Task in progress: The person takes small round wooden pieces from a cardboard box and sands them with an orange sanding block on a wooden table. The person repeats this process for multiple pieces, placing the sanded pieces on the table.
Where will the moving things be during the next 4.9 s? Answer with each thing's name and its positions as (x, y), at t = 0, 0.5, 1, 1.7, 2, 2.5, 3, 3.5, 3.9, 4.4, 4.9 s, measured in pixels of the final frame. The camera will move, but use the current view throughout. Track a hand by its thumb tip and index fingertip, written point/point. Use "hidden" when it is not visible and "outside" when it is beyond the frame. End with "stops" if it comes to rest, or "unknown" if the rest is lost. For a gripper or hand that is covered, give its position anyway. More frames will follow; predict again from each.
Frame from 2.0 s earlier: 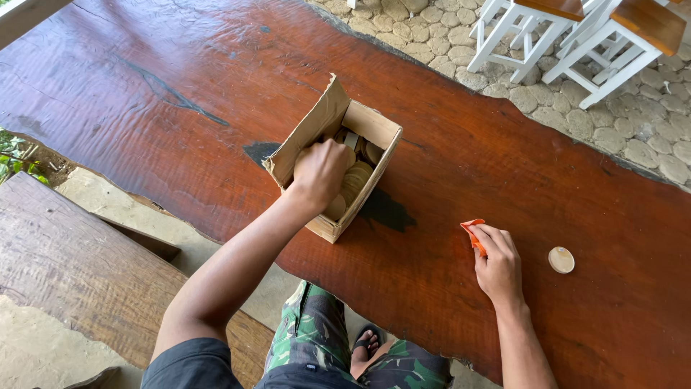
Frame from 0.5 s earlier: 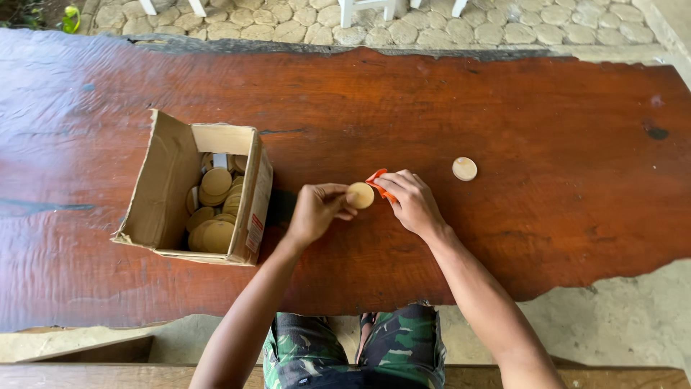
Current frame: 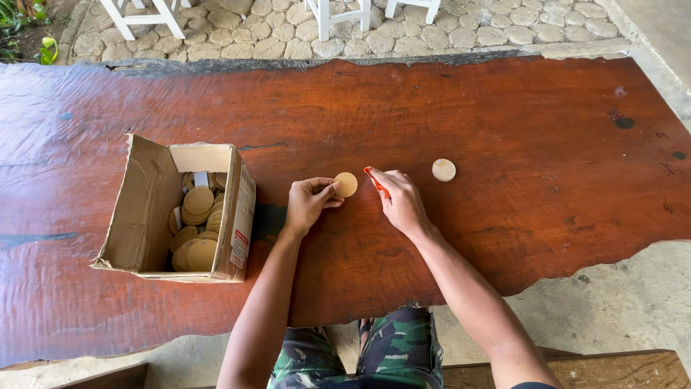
orange sandpaper: (377, 182) (367, 188) (356, 191) (349, 197) (346, 208) (351, 195) (355, 192) (347, 199) (346, 203) (353, 194) (351, 197)
right hand: (380, 188)/(369, 172) (370, 195)/(361, 177) (359, 201)/(350, 184) (352, 209)/(342, 192) (350, 215)/(338, 201) (362, 204)/(344, 189) (366, 204)/(346, 186) (362, 209)/(337, 192) (362, 211)/(339, 198) (367, 207)/(345, 188) (365, 207)/(343, 193)

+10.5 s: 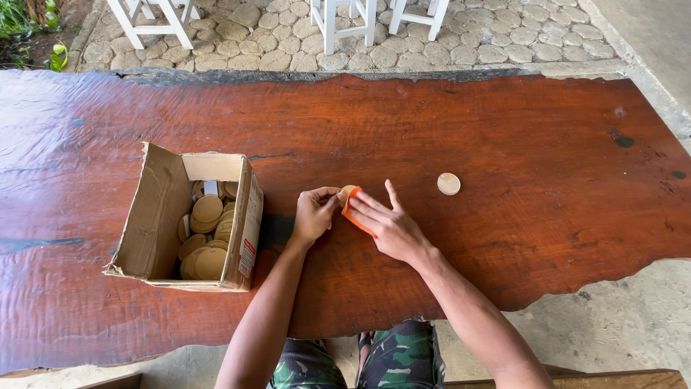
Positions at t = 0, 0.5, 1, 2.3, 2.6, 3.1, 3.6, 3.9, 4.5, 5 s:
orange sandpaper: (357, 211) (365, 198) (360, 207) (363, 201) (359, 207) (364, 199) (355, 217) (358, 214) (361, 203) (356, 218)
right hand: (372, 223)/(349, 212) (381, 215)/(358, 196) (372, 220)/(352, 209) (376, 216)/(356, 200) (372, 220)/(351, 208) (376, 215)/(356, 199) (370, 228)/(347, 217) (371, 225)/(348, 216) (374, 216)/(354, 205) (367, 229)/(347, 221)

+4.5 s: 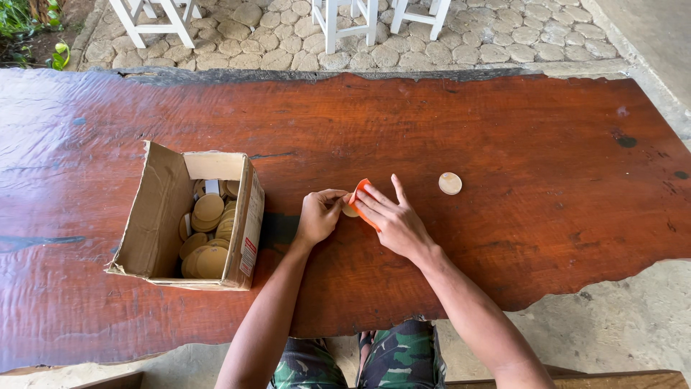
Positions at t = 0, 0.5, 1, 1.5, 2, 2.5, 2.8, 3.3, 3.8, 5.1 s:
orange sandpaper: (363, 202) (357, 217) (361, 206) (360, 212) (358, 213) (362, 208) (364, 202) (357, 214) (361, 205) (355, 217)
right hand: (375, 216)/(355, 204) (368, 228)/(348, 220) (372, 217)/(353, 209) (369, 223)/(354, 218) (367, 223)/(353, 219) (373, 220)/(355, 211) (378, 217)/(358, 203) (367, 227)/(349, 216) (372, 218)/(354, 206) (368, 228)/(346, 218)

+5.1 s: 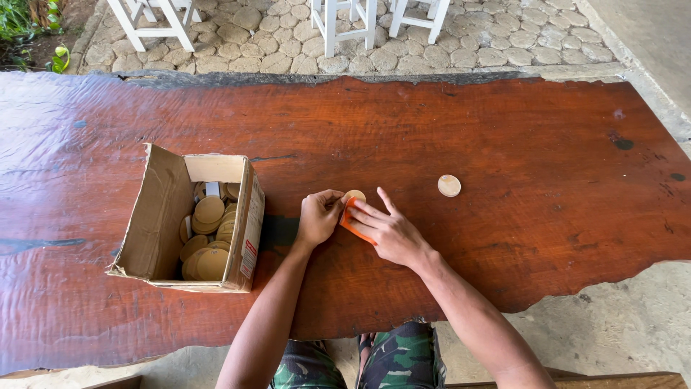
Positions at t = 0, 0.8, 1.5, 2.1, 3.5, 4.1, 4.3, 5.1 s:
orange sandpaper: (355, 219) (356, 217) (356, 217) (366, 203) (364, 203) (358, 212) (363, 206) (355, 216)
right hand: (368, 231)/(346, 221) (368, 226)/(351, 216) (366, 228)/(350, 218) (380, 218)/(360, 201) (380, 217)/(359, 201) (375, 223)/(353, 212) (382, 220)/(357, 207) (372, 226)/(350, 217)

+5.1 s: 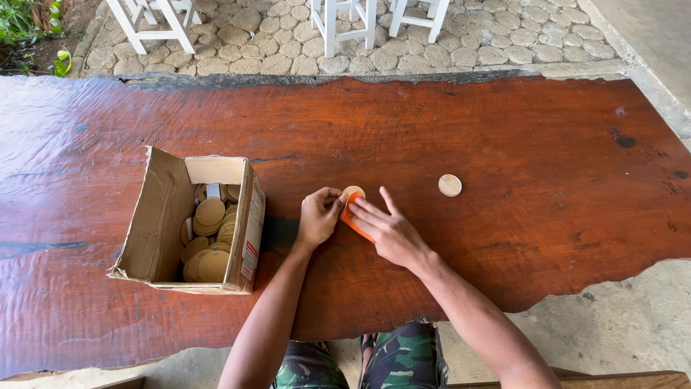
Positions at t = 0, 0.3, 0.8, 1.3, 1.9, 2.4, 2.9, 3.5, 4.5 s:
orange sandpaper: (355, 216) (360, 208) (355, 214) (364, 201) (357, 210) (365, 201) (357, 214) (359, 206) (363, 206)
right hand: (372, 226)/(350, 217) (376, 222)/(355, 210) (372, 226)/(351, 217) (384, 218)/(360, 199) (375, 222)/(350, 211) (385, 218)/(360, 199) (375, 226)/(349, 215) (378, 219)/(354, 208) (382, 219)/(357, 209)

